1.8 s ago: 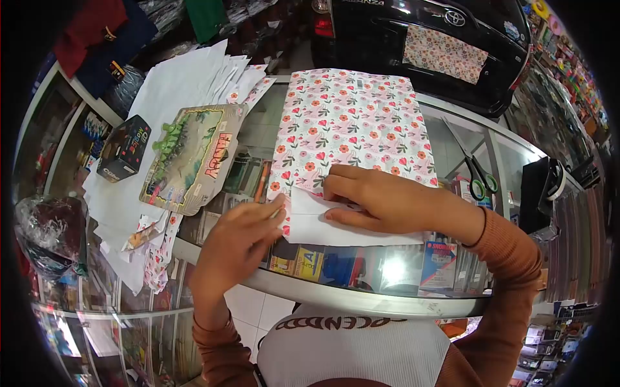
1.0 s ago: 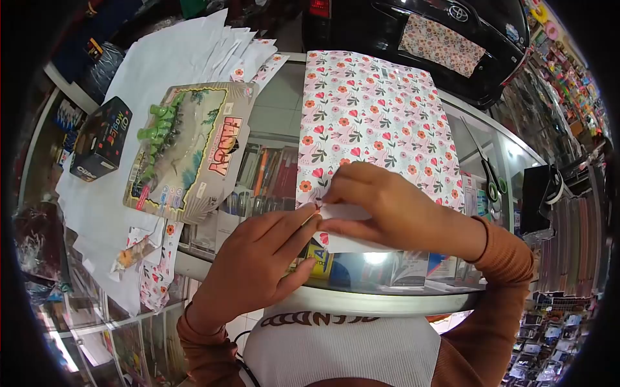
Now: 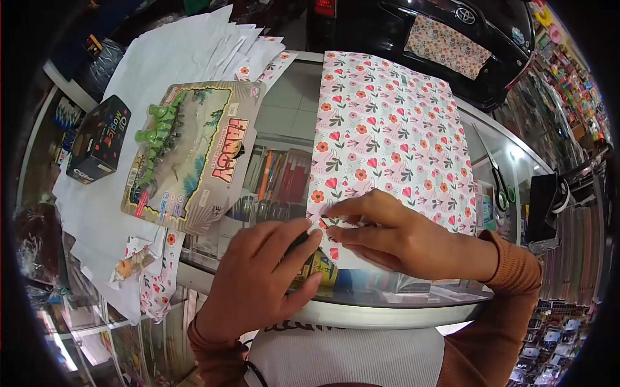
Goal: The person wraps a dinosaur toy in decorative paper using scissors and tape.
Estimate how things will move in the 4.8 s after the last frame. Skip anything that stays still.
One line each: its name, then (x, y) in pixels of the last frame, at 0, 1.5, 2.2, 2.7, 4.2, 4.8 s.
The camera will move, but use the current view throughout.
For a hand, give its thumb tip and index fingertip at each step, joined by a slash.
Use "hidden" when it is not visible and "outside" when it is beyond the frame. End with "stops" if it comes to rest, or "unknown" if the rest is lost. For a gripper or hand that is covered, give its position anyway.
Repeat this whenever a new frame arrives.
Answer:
floral wrapping paper: (394, 150) (388, 152) (388, 156) (394, 158) (415, 166) (413, 167)
left hand: (313, 276)/(314, 235) (314, 273)/(311, 224) (308, 272)/(312, 225) (309, 275)/(331, 237) (395, 302)/(411, 250) (392, 303)/(416, 251)
right hand: (357, 253)/(338, 235) (366, 259)/(345, 234) (358, 263)/(340, 242) (379, 254)/(352, 217) (447, 255)/(450, 240) (445, 262)/(447, 247)

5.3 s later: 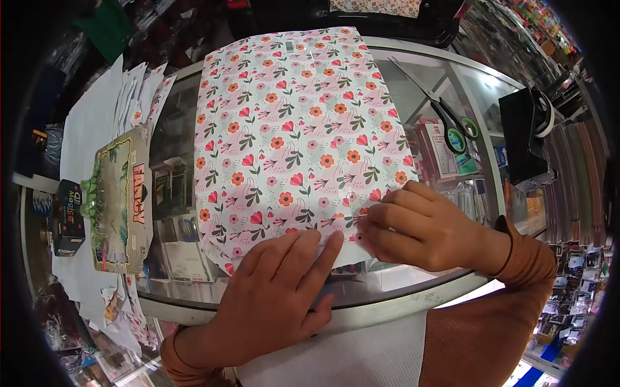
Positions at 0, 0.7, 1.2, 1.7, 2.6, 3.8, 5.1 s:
floral wrapping paper: (296, 143) (296, 142) (292, 144) (293, 146) (296, 156) (277, 160) (246, 187)
left hand: (324, 297)/(333, 239) (321, 296)/(301, 243) (317, 293)/(300, 244) (314, 287)/(295, 243) (342, 256)/(349, 228) (334, 306)/(314, 265) (328, 325)/(295, 297)
right hand: (375, 246)/(370, 231) (375, 252)/(349, 233) (376, 256)/(344, 233) (337, 277)/(324, 231) (387, 249)/(385, 237) (366, 267)/(354, 232) (297, 320)/(249, 286)

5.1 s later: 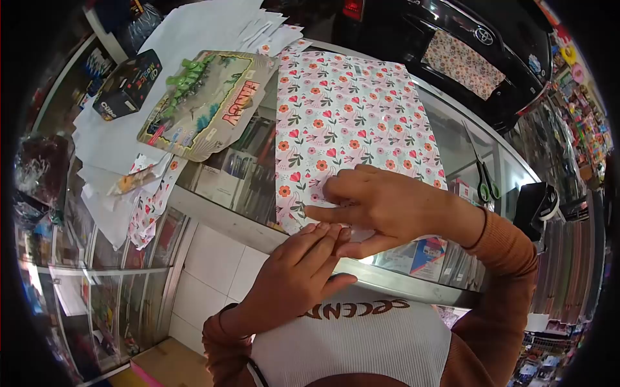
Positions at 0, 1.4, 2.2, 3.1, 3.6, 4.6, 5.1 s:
floral wrapping paper: (356, 140) (377, 143) (384, 136) (385, 137) (385, 138) (377, 137) (374, 139)
left hand: (348, 281)/(338, 242) (376, 246)/(380, 223) (394, 264)/(387, 213) (391, 267)/(403, 215) (389, 266)/(405, 216) (389, 266)/(402, 220) (381, 269)/(406, 218)
right hand: (341, 254)/(316, 210) (422, 229)/(417, 209) (421, 218)/(434, 202) (433, 210)/(443, 187) (436, 207)/(439, 185) (431, 227)/(431, 195) (456, 201)/(458, 168)

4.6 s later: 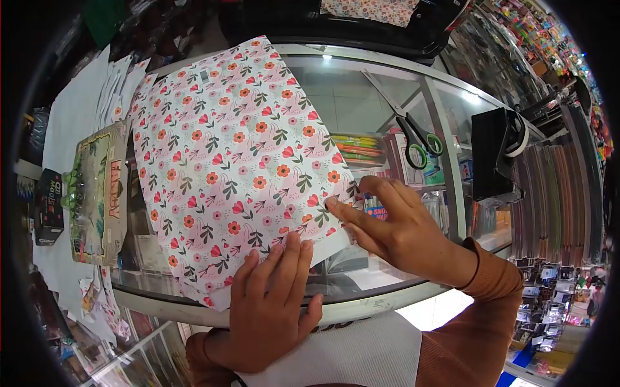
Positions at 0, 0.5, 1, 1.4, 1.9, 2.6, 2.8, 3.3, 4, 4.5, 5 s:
floral wrapping paper: (237, 163) (235, 166) (235, 169) (227, 178) (240, 182) (253, 168) (254, 164) (250, 165) (248, 165) (255, 168) (263, 162)
left hand: (312, 297)/(305, 247) (307, 299)/(306, 246) (309, 298)/(306, 254) (312, 296)/(307, 263) (312, 299)/(280, 269) (312, 303)/(259, 269) (307, 305)/(253, 265) (308, 316)/(255, 265) (298, 312)/(225, 261) (290, 307)/(257, 258) (315, 302)/(282, 244)
right hand: (351, 234)/(331, 203) (371, 196)/(360, 151) (350, 216)/(347, 182) (343, 246)/(320, 229) (336, 265)/(326, 235) (299, 255)/(291, 228) (301, 255)/(294, 230) (299, 248)/(289, 232) (303, 256)/(254, 249) (340, 252)/(305, 226) (334, 265)/(336, 249)

